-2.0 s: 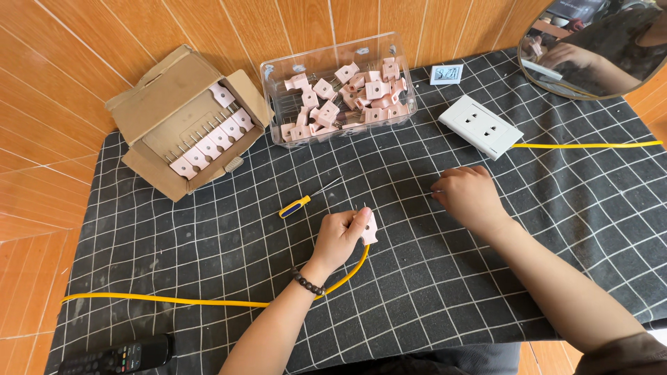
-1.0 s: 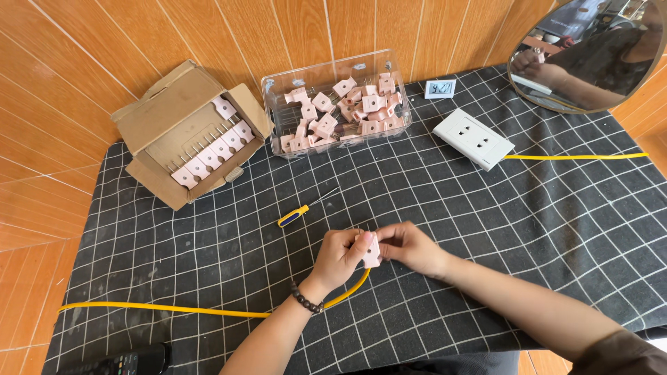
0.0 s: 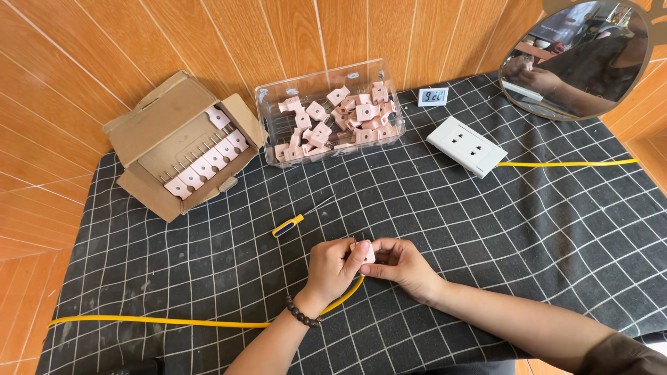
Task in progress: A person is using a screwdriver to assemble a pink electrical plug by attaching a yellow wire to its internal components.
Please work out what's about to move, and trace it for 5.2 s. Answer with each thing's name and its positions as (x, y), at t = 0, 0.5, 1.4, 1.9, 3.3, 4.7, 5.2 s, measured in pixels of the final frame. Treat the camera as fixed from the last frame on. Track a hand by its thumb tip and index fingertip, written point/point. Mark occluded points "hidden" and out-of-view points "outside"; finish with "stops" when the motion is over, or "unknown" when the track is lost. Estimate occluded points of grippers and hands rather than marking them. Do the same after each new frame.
pink plug with yellow cable: (366, 254) (371, 238) (398, 192) (393, 196) (388, 200) stops
yellow and blue screwdriver: (299, 219) (299, 219) (350, 229) stops
left hand: (363, 239)/(356, 268) (350, 230)/(341, 238) (352, 239)/(349, 222) (353, 236)/(351, 224) stops
right hand: (356, 271)/(359, 259) (367, 258)/(362, 239) (392, 203)/(397, 199) (389, 206)/(393, 203) (381, 212)/(390, 205) stops

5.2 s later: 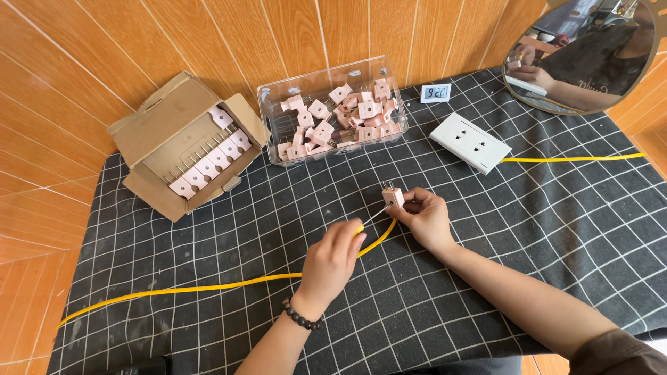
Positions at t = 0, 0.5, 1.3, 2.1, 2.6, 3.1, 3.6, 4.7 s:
left hand: (363, 237)/(360, 224) (363, 237)/(363, 228) (360, 238)/(359, 225) (347, 234)/(357, 231) (359, 237)/(361, 222) (359, 236)/(354, 225) (363, 237)/(363, 230) (357, 234)/(358, 231)
right hand: (387, 208)/(395, 202) (388, 208)/(396, 202) (395, 203)/(401, 201) (394, 210)/(410, 204) (394, 207)/(405, 204) (392, 206)/(403, 204) stops

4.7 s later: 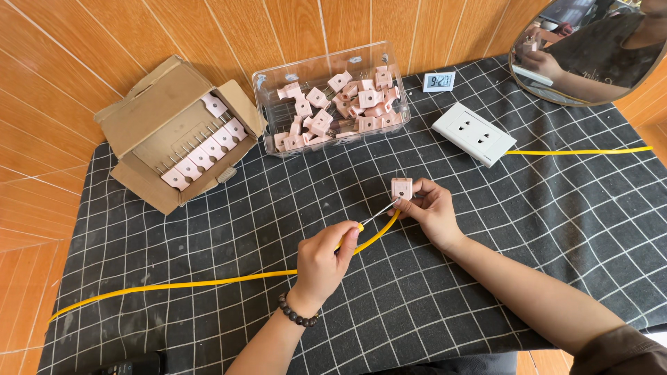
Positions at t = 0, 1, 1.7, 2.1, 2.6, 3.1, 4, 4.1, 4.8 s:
left hand: (358, 228)/(358, 225) (352, 228)/(350, 219) (344, 219)/(367, 229) (358, 234)/(364, 232) (363, 235)/(357, 226) stops

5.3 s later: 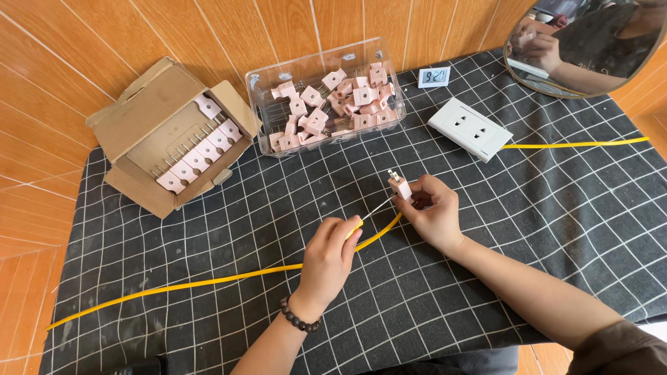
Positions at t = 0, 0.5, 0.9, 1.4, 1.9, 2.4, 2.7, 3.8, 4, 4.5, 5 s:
pink plug with yellow cable: (400, 187) (403, 176) (406, 175) (402, 184) (403, 187) (403, 186) (405, 188) (393, 201) (395, 200) (391, 198) (401, 188)
yellow and blue screwdriver: (359, 223) (353, 217) (360, 228) (358, 226) (355, 225) (356, 224) (355, 226) (356, 236) (354, 238) (358, 229) (306, 208)
left hand: (356, 231)/(357, 220) (352, 227)/(350, 209) (356, 234)/(359, 223) (350, 233)/(357, 224) (347, 227)/(359, 227) (358, 232)/(362, 213) (349, 224)/(364, 229) (357, 237)/(372, 240) (361, 245)/(369, 237) (362, 241)/(363, 223) (308, 214)/(307, 203)
right hand: (395, 197)/(406, 192) (391, 188)/(392, 175) (399, 188)/(397, 176) (395, 197)/(401, 189) (397, 200)/(409, 191) (399, 200)/(407, 191) (400, 199)/(411, 191) (390, 209)/(396, 203) (391, 209)/(398, 205) (389, 210)/(396, 206) (400, 187)/(391, 183)

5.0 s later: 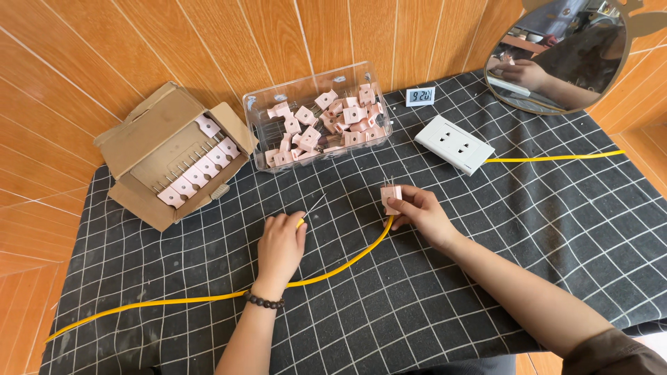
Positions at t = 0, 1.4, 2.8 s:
pink plug with yellow cable: (391, 200) (380, 250) (368, 248)
left hand: (303, 226)/(302, 215) (386, 273)/(372, 238) (367, 257)/(360, 266)
right hand: (389, 199)/(381, 196) (380, 241)/(374, 254) (363, 239)/(354, 243)

